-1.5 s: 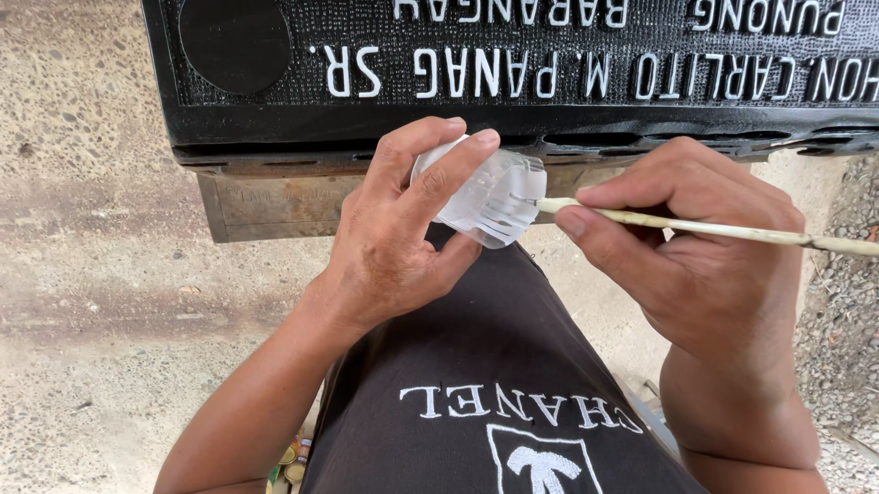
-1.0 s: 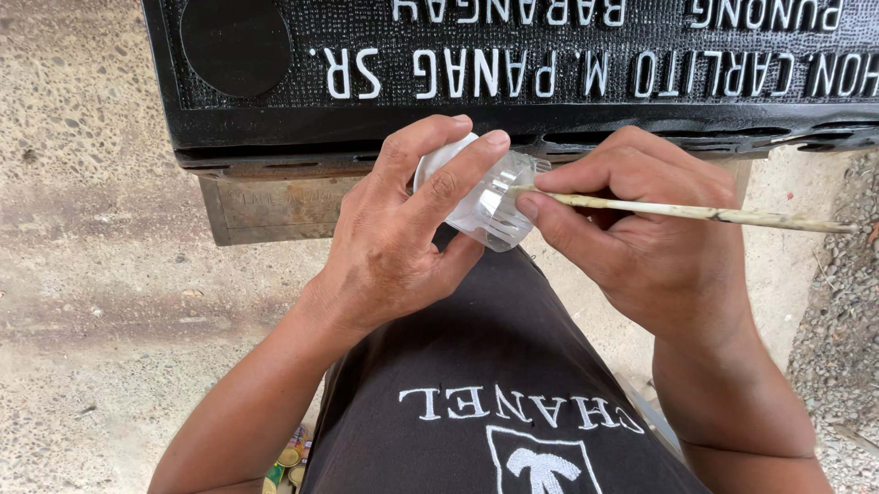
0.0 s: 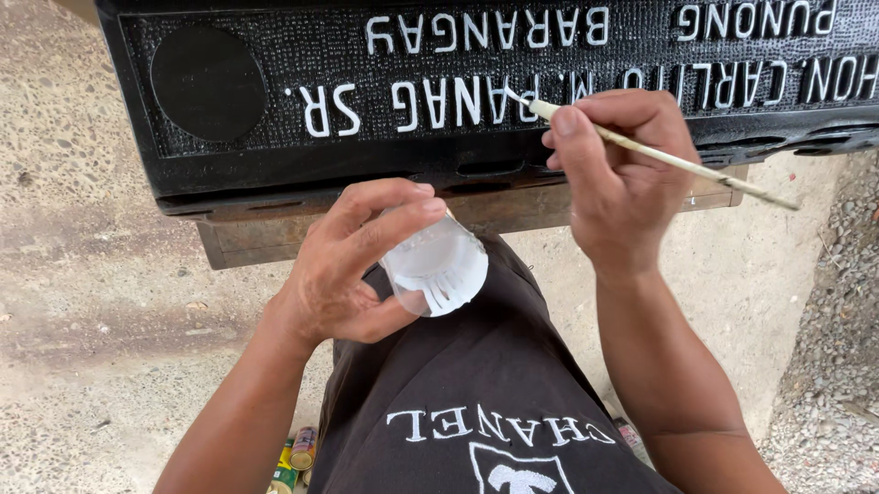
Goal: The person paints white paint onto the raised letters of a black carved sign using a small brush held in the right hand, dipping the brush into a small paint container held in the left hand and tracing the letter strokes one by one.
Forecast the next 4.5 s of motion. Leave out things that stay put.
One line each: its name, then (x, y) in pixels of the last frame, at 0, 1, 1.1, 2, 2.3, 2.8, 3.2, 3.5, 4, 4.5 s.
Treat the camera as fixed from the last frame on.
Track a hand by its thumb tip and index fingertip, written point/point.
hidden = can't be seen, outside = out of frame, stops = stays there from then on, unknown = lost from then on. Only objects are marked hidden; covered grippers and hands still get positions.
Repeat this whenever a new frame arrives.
clear plastic paint cup: (433, 263) (429, 264) (430, 264) (429, 263) (428, 264) (427, 264) (427, 263) (427, 263) (461, 206) (482, 209)
thin cream-handled paintbrush: (651, 152) (627, 151) (623, 153) (623, 156) (624, 156) (634, 162) (640, 164) (631, 161) (698, 233) (673, 225)
left hand: (425, 285)/(436, 210) (423, 294)/(432, 215) (424, 294)/(434, 214) (423, 294)/(435, 214) (426, 299)/(432, 214) (426, 300)/(432, 214) (419, 295)/(431, 213) (419, 294)/(431, 212) (467, 240)/(453, 155) (492, 233)/(487, 167)
right hand: (576, 110)/(584, 119) (544, 107)/(564, 114) (542, 107)/(561, 114) (543, 112)/(561, 118) (545, 114)/(562, 120) (546, 115)/(563, 130) (549, 117)/(569, 129) (549, 122)/(566, 134) (605, 209)/(633, 206) (526, 210)/(548, 195)

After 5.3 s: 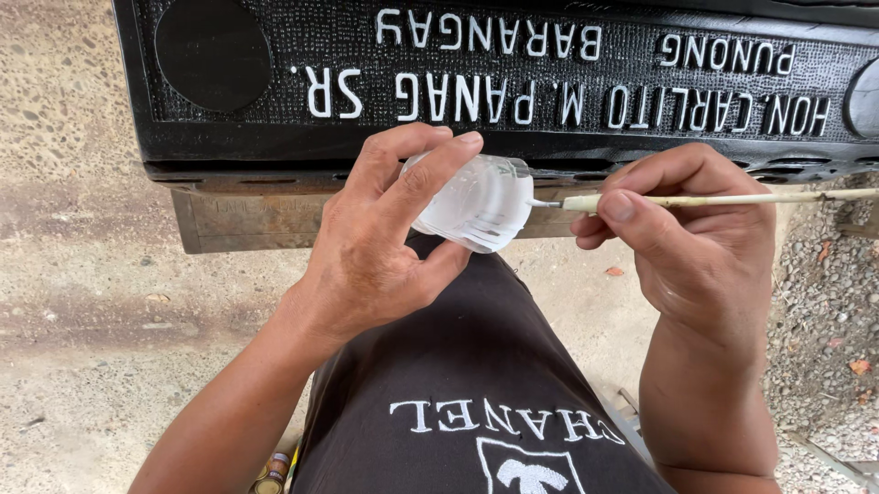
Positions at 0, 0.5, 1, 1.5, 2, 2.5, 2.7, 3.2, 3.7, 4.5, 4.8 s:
clear plastic paint cup: (470, 202) (427, 244) (424, 246) (425, 246) (423, 245) (423, 244) (424, 244) (422, 242) (421, 242) (463, 205) (460, 213)
thin cream-handled paintbrush: (711, 200) (632, 166) (618, 167) (620, 167) (619, 165) (621, 167) (623, 172) (626, 173) (622, 175) (665, 253) (631, 244)
left hand: (469, 238)/(475, 143) (413, 264)/(436, 192) (411, 269)/(432, 201) (409, 270)/(431, 200) (409, 270)/(431, 200) (409, 267)/(431, 196) (411, 266)/(433, 199) (412, 264)/(431, 196) (413, 268)/(429, 198) (468, 232)/(471, 161) (468, 245)/(475, 166)
right hand: (626, 192)/(624, 198) (562, 127)/(572, 133) (540, 125)/(556, 131) (541, 128)/(558, 133) (544, 125)/(559, 133) (542, 128)/(560, 142) (541, 131)/(560, 144) (546, 136)/(565, 151) (542, 141)/(560, 156) (519, 225)/(541, 205) (501, 222)/(521, 209)

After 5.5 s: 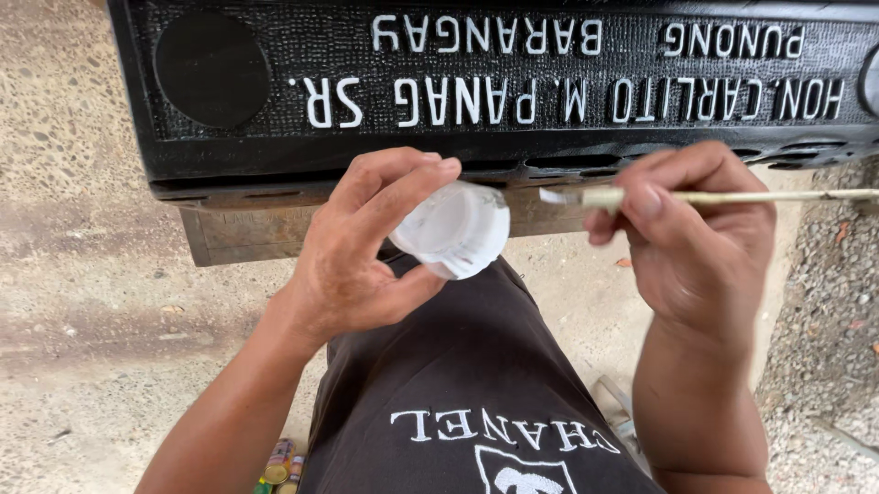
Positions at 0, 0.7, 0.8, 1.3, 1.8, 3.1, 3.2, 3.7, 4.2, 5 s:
clear plastic paint cup: (450, 229) (431, 253) (431, 253) (432, 255) (432, 254) (431, 253) (431, 253) (436, 240) (468, 200) (465, 204)
thin cream-handled paintbrush: (714, 198) (613, 166) (613, 167) (611, 164) (612, 167) (620, 173) (621, 170) (679, 194) (674, 245) (711, 209)
left hand: (450, 258)/(452, 171) (419, 281)/(435, 202) (421, 279)/(437, 201) (422, 281)/(438, 206) (425, 281)/(438, 206) (419, 282)/(435, 207) (419, 279)/(435, 207) (424, 266)/(441, 179) (470, 223)/(477, 153) (460, 245)/(464, 148)
right hand: (650, 191)/(651, 204) (540, 119)/(556, 132) (539, 121)/(556, 131) (537, 115)/(552, 122) (535, 117)/(554, 126) (540, 124)/(560, 139) (543, 122)/(563, 134) (591, 144)/(606, 156) (522, 214)/(545, 196) (634, 203)/(634, 208)

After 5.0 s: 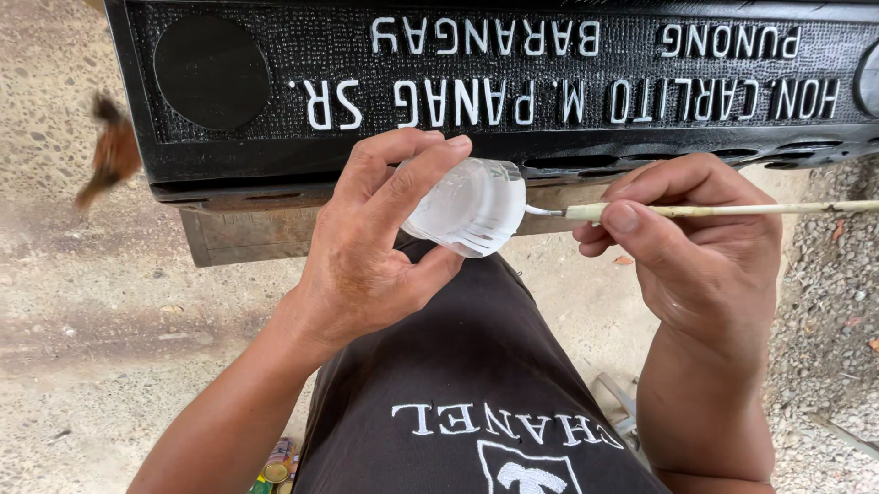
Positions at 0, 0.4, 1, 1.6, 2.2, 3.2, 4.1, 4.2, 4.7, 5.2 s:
clear plastic paint cup: (464, 206) (438, 249) (436, 253) (436, 253) (435, 252) (465, 205) (480, 202) (481, 203) (460, 236) (446, 247)
thin cream-handled paintbrush: (707, 211) (639, 170) (624, 166) (624, 164) (627, 165) (685, 229) (715, 221) (717, 219) (707, 186) (623, 172)
left hand: (459, 246)/(463, 151) (425, 270)/(444, 196) (423, 283)/(438, 205) (422, 280)/(442, 206) (423, 280)/(441, 203) (469, 239)/(466, 149) (476, 237)/(489, 144) (475, 237)/(492, 143) (445, 263)/(473, 179) (427, 273)/(459, 201)
right hand: (631, 204)/(631, 209) (568, 134)/(577, 139) (542, 129)/(560, 136) (547, 126)/(563, 134) (548, 124)/(567, 132) (612, 203)/(632, 201) (620, 203)/(630, 193) (628, 205)/(636, 200) (628, 146)/(630, 161) (551, 125)/(567, 138)

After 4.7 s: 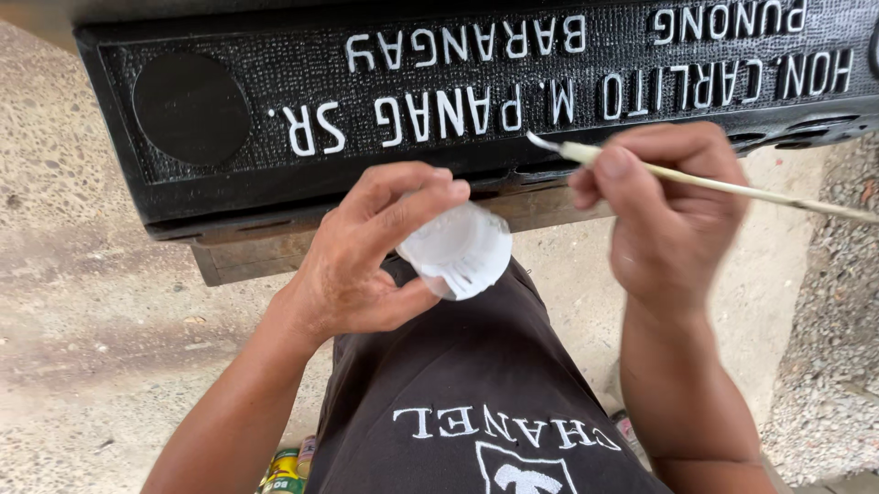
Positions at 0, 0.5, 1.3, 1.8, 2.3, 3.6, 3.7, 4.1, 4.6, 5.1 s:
clear plastic paint cup: (456, 248) (444, 260) stops
thin cream-handled paintbrush: (707, 182) (620, 170) (621, 170) (623, 167) (623, 164) (627, 167) (628, 167) (633, 171) (643, 166) (627, 161)
left hand: (444, 274)/(464, 192) (427, 286)/(452, 214) stops
right hand: (622, 145)/(626, 160) (542, 126)/(560, 138) (541, 124)/(560, 138) (542, 122)/(560, 137) (541, 122)/(562, 131) (545, 129)/(564, 132) (544, 129)/(563, 135) (542, 130)/(563, 145) (551, 129)/(571, 141) (543, 123)/(564, 126)

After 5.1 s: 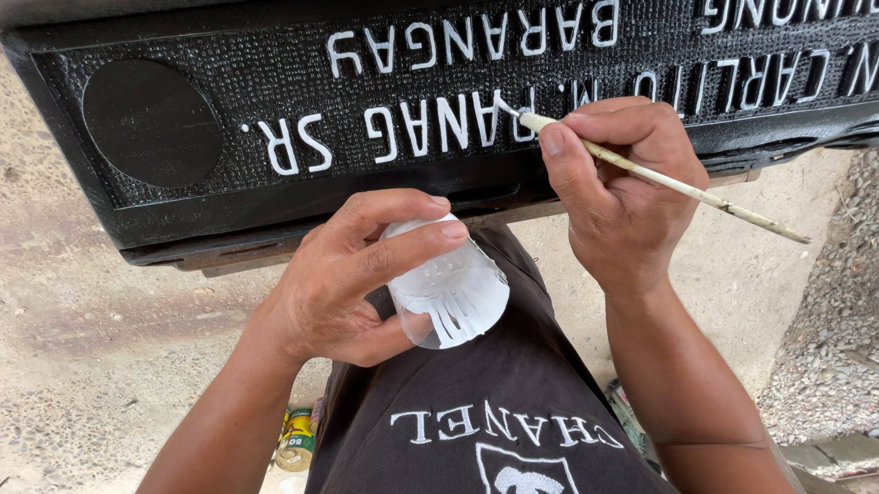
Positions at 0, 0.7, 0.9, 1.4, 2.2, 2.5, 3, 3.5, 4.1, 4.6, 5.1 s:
clear plastic paint cup: (445, 285) (451, 270) (469, 238) (467, 247) (450, 261) (436, 281) stops
thin cream-handled paintbrush: (652, 176) (721, 217) (705, 315) (664, 287) (755, 225) (669, 178) (664, 182) (672, 183) (671, 189) (665, 188) (678, 185)
left hand: (430, 307)/(452, 236) (439, 292)/(454, 209) (469, 268)/(461, 194) (474, 273)/(482, 201) (448, 284)/(448, 202) (422, 300)/(440, 229) stops
right hand: (559, 127)/(583, 131) (628, 169)/(644, 177) (580, 275)/(619, 263) (511, 253)/(534, 240) (673, 198)/(670, 213) (579, 136)/(599, 141) (563, 139)/(586, 152) (563, 143)/(591, 147) (559, 146)/(583, 160) (558, 153)/(581, 163) (569, 151)/(592, 158)

